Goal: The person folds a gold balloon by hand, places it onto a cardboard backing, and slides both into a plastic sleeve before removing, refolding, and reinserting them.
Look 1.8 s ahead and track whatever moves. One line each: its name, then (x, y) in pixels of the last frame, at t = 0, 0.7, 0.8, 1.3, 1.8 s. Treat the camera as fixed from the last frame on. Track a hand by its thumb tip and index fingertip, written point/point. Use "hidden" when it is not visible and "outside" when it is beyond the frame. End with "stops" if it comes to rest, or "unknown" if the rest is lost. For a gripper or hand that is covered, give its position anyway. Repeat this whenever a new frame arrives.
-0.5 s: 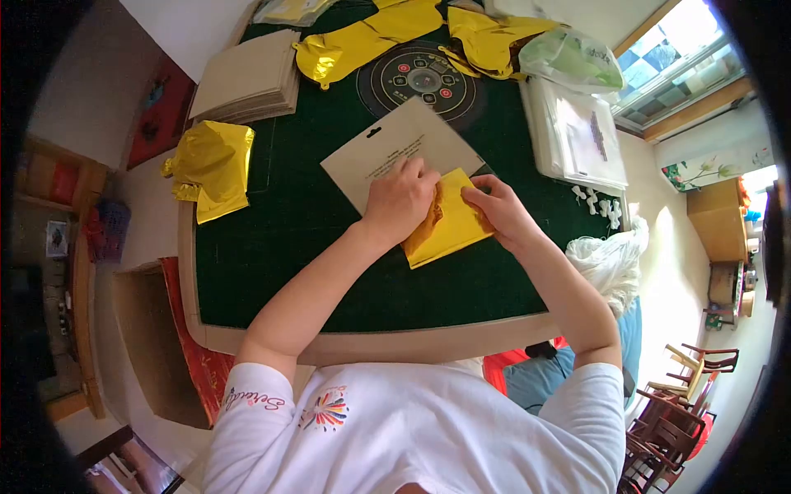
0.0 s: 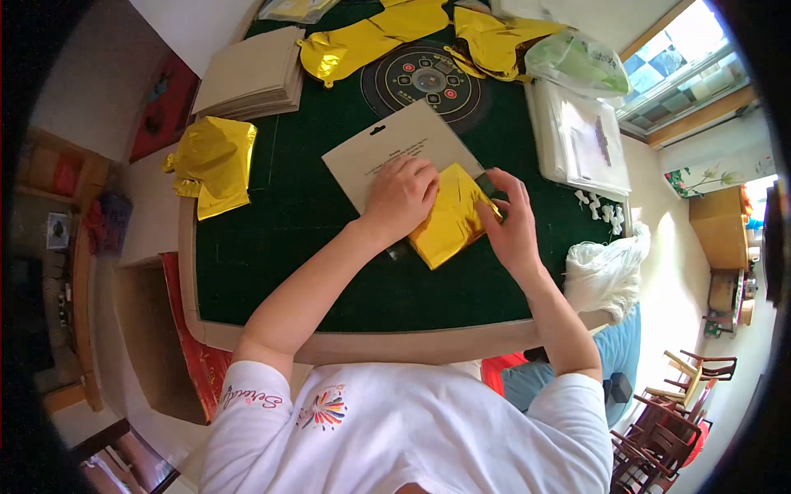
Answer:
folded gold foil balloon: (452, 216) (433, 193) (428, 187) (412, 185) (403, 175)
left hand: (431, 188)/(431, 178) (430, 191)/(428, 179) (418, 191)/(414, 175) (371, 228)/(364, 208) (376, 242)/(373, 234)
right hand: (479, 206)/(488, 176) (451, 223)/(446, 212) (444, 219)/(440, 208) (432, 228)/(429, 221) (470, 203)/(465, 192)

